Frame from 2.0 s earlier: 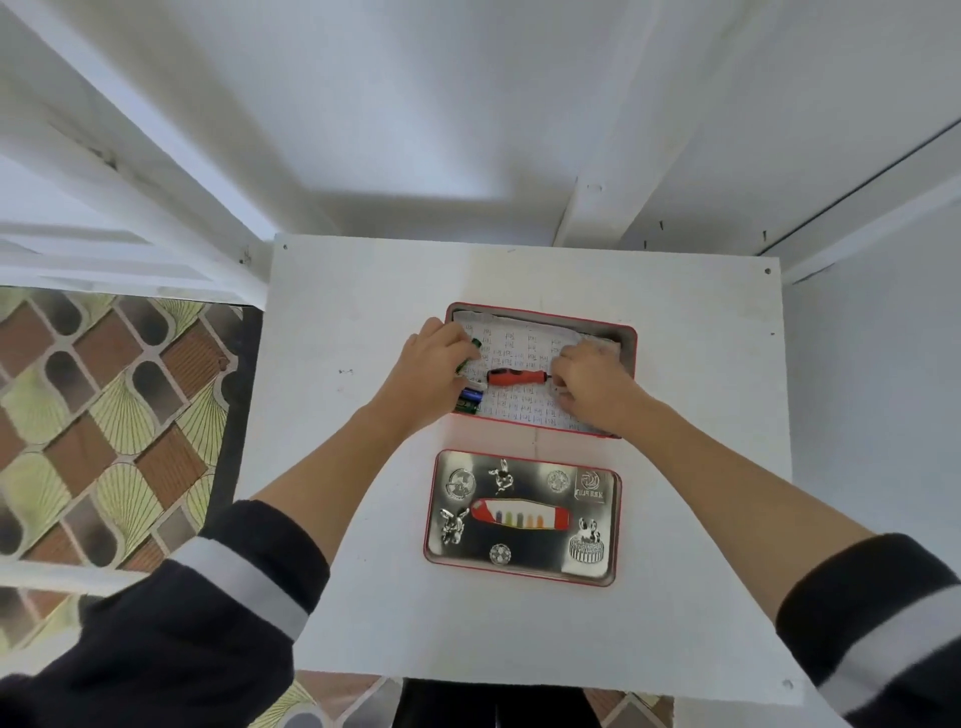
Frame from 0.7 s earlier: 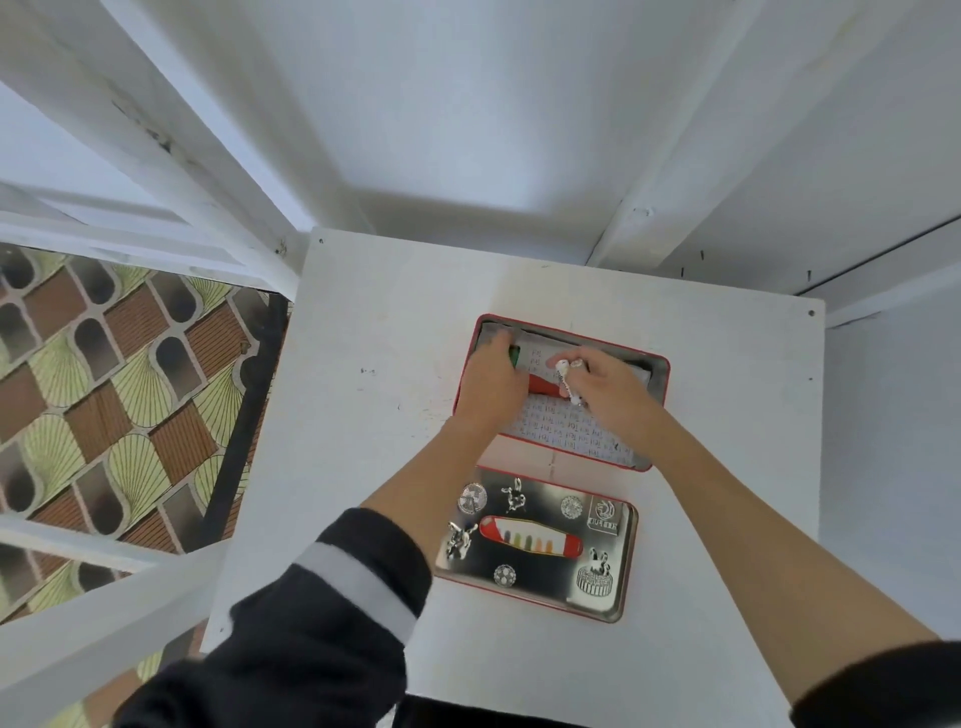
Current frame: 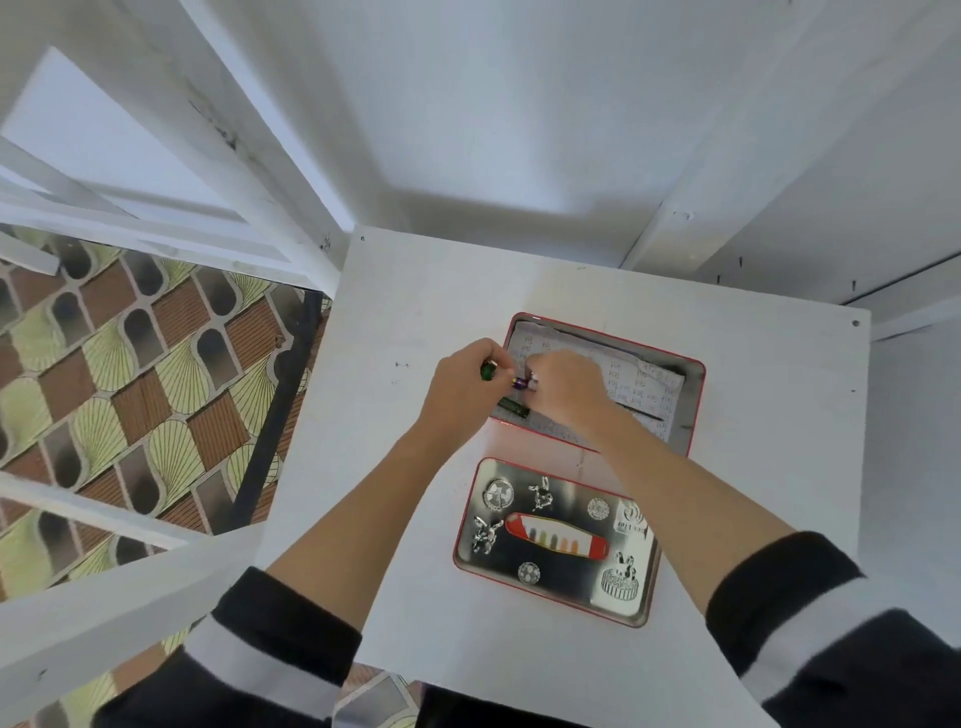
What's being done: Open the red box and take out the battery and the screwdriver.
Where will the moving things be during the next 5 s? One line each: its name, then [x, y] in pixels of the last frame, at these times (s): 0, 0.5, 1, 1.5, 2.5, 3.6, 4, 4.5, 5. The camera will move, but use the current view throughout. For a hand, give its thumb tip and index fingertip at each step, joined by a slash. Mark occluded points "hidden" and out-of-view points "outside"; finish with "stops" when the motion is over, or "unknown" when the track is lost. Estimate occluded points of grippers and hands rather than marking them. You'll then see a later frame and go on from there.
bunch of green batteries: [490, 371] [524, 361] [559, 351] [581, 389] hidden hidden hidden hidden hidden
bunch of blue and white batteries: [524, 383] [618, 372] [640, 379] [662, 379] outside hidden outside outside outside
left hand: [501, 368]/[510, 374] [529, 385]/[540, 384] [580, 352]/[576, 356] [573, 378]/[573, 368] unknown
right hand: [529, 386]/[529, 380] [607, 375]/[603, 369] [612, 359]/[617, 379] [633, 355]/[640, 371] unknown

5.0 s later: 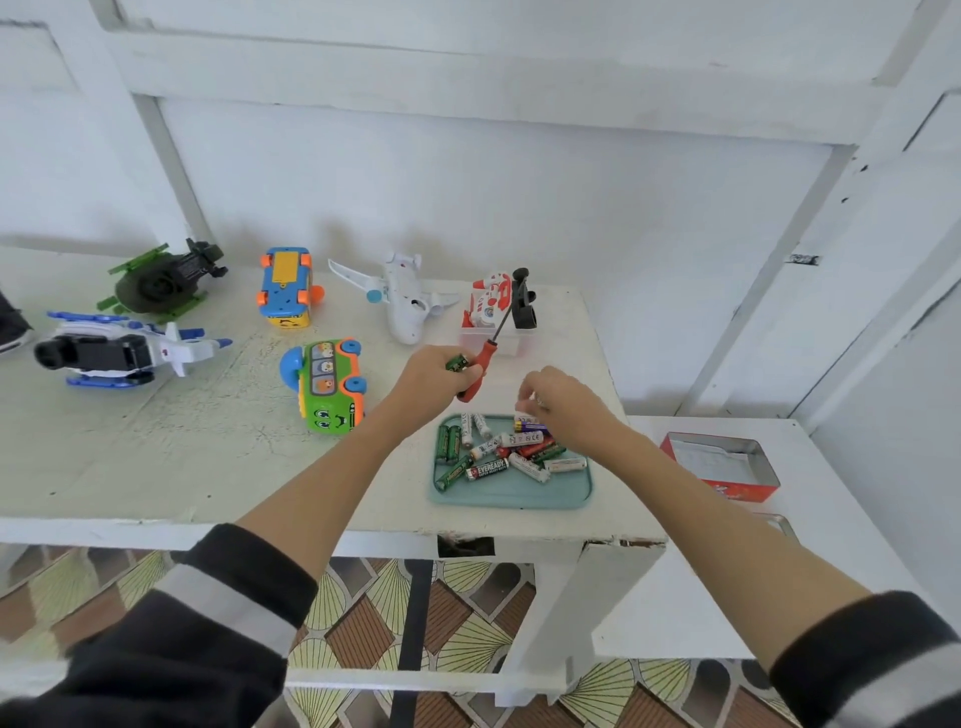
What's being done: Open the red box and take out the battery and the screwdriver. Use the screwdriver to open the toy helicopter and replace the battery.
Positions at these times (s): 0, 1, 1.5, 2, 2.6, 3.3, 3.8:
red-handled screwdriver: [491, 344] [567, 363] [571, 373] [567, 374] [554, 305] [554, 256] [554, 241]
white toy helicopter with red skids: [503, 302] [503, 302] [503, 302] [503, 302] [503, 302] [511, 299] [501, 280]
bunch of green batteries: [458, 362] [489, 407] [481, 421] [489, 456] [489, 456] [489, 456] hidden
left hand: [473, 366]/[481, 374] [509, 410]/[498, 388] [464, 417]/[474, 409] [472, 390]/[476, 390] [459, 312]/[467, 317] [530, 291]/[496, 280] [511, 274]/[480, 253]
right hand: [514, 401]/[522, 400] [561, 358]/[548, 369] [566, 367]/[553, 379] [561, 366]/[550, 380] [555, 307]/[538, 316] [555, 259]/[540, 268] [529, 251]/[536, 256]

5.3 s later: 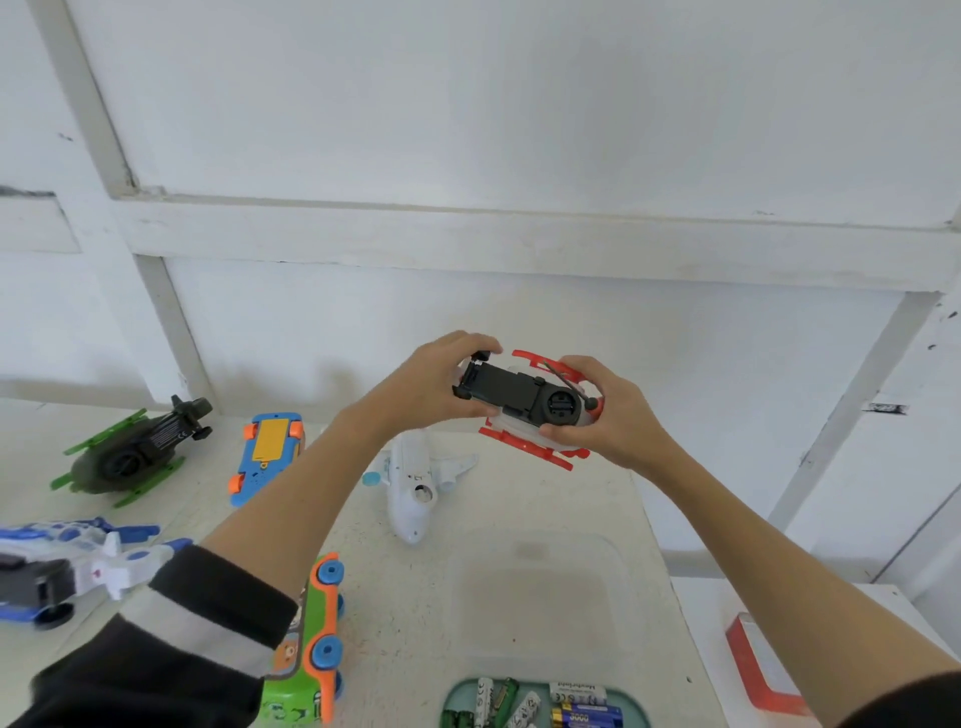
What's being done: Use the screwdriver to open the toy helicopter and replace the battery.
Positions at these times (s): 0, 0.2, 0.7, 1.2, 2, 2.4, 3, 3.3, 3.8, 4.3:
red-handled screwdriver: [587, 399] [592, 396] [559, 357] [580, 342] [551, 351] [504, 396] [490, 417] [490, 418] [493, 419] [483, 422]
white toy helicopter with red skids: [526, 398] [519, 395] [512, 348] [526, 355] [484, 353] [426, 351] [419, 361] [422, 364] [420, 366] [434, 374]
left hand: [490, 407]/[502, 346] [484, 406]/[476, 361] [513, 379]/[469, 356] [529, 421]/[484, 319] [498, 416]/[454, 325] [461, 406]/[402, 326] [454, 416]/[389, 327] [456, 419]/[395, 330] [451, 419]/[387, 339] [458, 429]/[399, 346]
right hand: [540, 428]/[549, 367] [541, 416]/[557, 349] [527, 335]/[559, 291] [543, 331]/[552, 297] [521, 336]/[517, 298] [487, 403]/[510, 421] [484, 411]/[497, 424] [480, 411]/[494, 425] [488, 415]/[504, 429] [474, 423]/[508, 414]

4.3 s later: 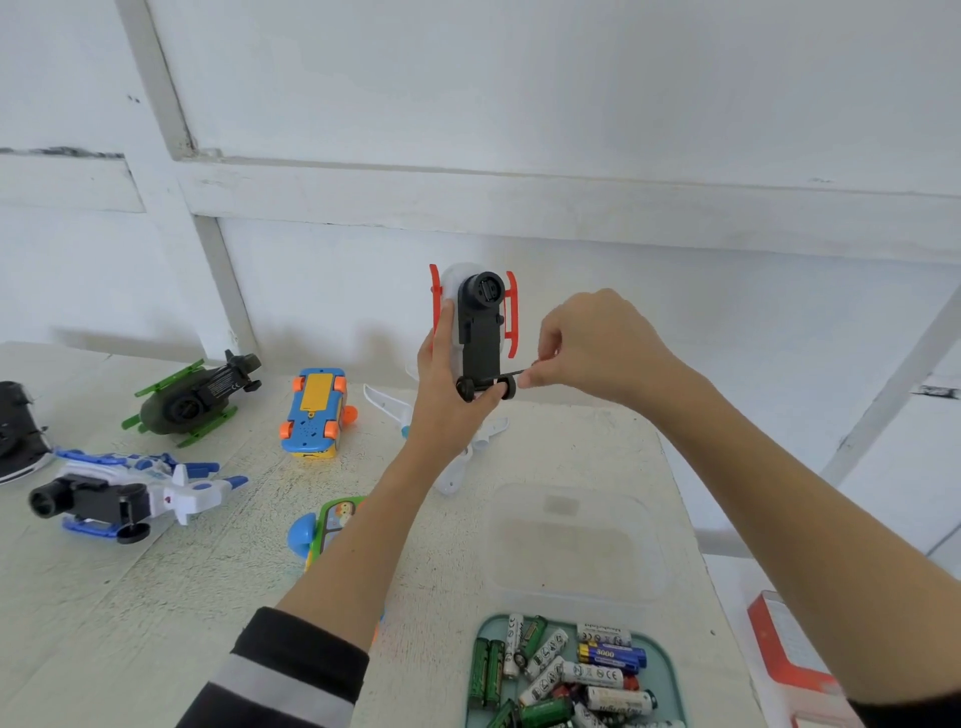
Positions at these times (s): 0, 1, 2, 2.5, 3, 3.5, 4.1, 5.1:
red-handled screwdriver: [526, 372] [510, 354] [508, 356] [503, 356] [505, 364] [539, 364] [535, 379] [532, 376]
white toy helicopter with red skids: [476, 330] [459, 332] [458, 327] [456, 330] [453, 324] [447, 328] [453, 325] [436, 297]
left hand: [497, 385]/[443, 302] [495, 380]/[436, 302] [495, 375]/[434, 292] [484, 379]/[424, 301] [485, 376]/[424, 293] [469, 383]/[423, 308] [478, 384]/[429, 295] [459, 362]/[412, 280]
right hand: [517, 373]/[549, 366] [495, 355]/[509, 343] [516, 344]/[499, 337] [506, 351]/[504, 331] [497, 347]/[539, 364] [547, 360]/[538, 362] [543, 373]/[529, 379] [542, 378]/[536, 383]

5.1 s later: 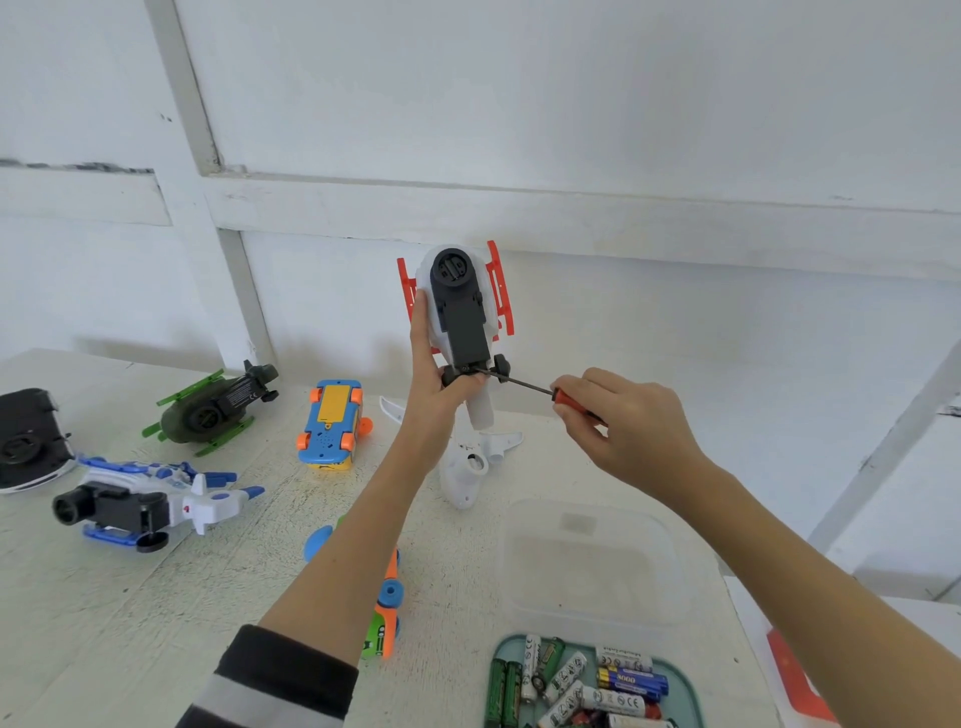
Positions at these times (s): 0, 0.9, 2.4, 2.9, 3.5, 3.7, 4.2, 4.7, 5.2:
red-handled screwdriver: [554, 393] [557, 326] [572, 347] [590, 403] [587, 424] [593, 429] [645, 405] [648, 428] [656, 440]
white toy helicopter with red skids: [458, 312] [466, 346] [495, 359] [503, 369] [517, 364] [520, 362] [543, 389] [569, 430] [582, 441]
white AA battery: hidden [475, 360] [503, 374] [507, 381] [523, 376] [525, 375] [547, 402] [568, 442] [579, 455]
black and pale yellow AA battery: hidden [463, 361] [492, 377] [497, 383] [513, 380] [515, 378] [537, 403] [561, 440] [572, 453]
left hand: [480, 378]/[434, 295] [475, 385]/[447, 319] [495, 398]/[493, 334] [489, 408]/[503, 339] [501, 404]/[519, 333] [505, 399]/[518, 331] [522, 423]/[557, 359] [537, 456]/[597, 406] [552, 469]/[612, 417]
right hand: [565, 395]/[557, 400] [568, 328]/[562, 335] [582, 351]/[577, 355] [602, 393]/[600, 409] [600, 421]/[601, 443] [602, 433]/[602, 448] [653, 406]/[669, 425] [656, 419]/[684, 437] [664, 431]/[704, 456]

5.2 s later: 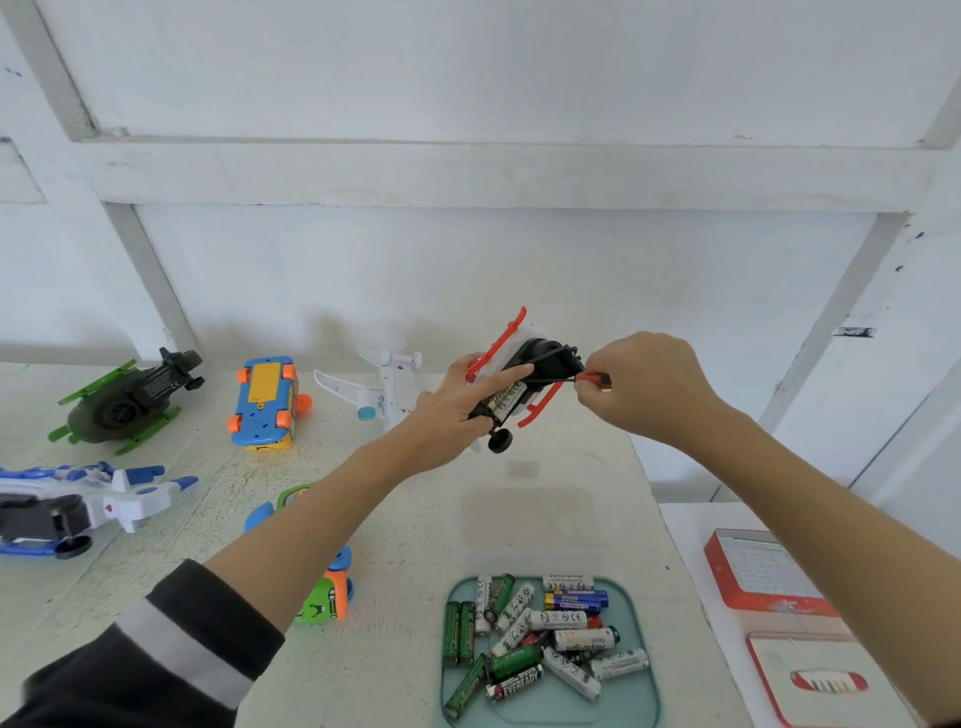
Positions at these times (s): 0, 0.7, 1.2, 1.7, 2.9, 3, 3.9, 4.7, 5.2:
red-handled screwdriver: [580, 377] [599, 396] [582, 367] [567, 358] [608, 389] [602, 388] [528, 407] [556, 369] [569, 387]
white toy helicopter with red skids: [512, 387] [514, 401] [513, 386] [501, 369] [511, 391] [509, 391] [485, 357] [499, 372] [506, 393]
white AA battery: [510, 401] [517, 424] [555, 485] stops
black and pale yellow AA battery: [500, 398] [501, 392] [501, 389] [493, 371] [521, 475] [534, 494] stops
left hand: [486, 417]/[538, 360] [477, 421]/[538, 383] [491, 412]/[534, 354] [486, 397]/[513, 334] [482, 421]/[536, 369] [481, 419]/[536, 367] [466, 392]/[491, 324] [474, 401]/[510, 341] [478, 418]/[528, 364]
right hand: [587, 368]/[622, 386] [608, 385]/[630, 399] [594, 363]/[624, 384] [576, 354]/[609, 383] [613, 378]/[635, 395] [607, 376]/[631, 389] [540, 419]/[568, 442] [563, 356]/[589, 379] [579, 381]/[616, 396]

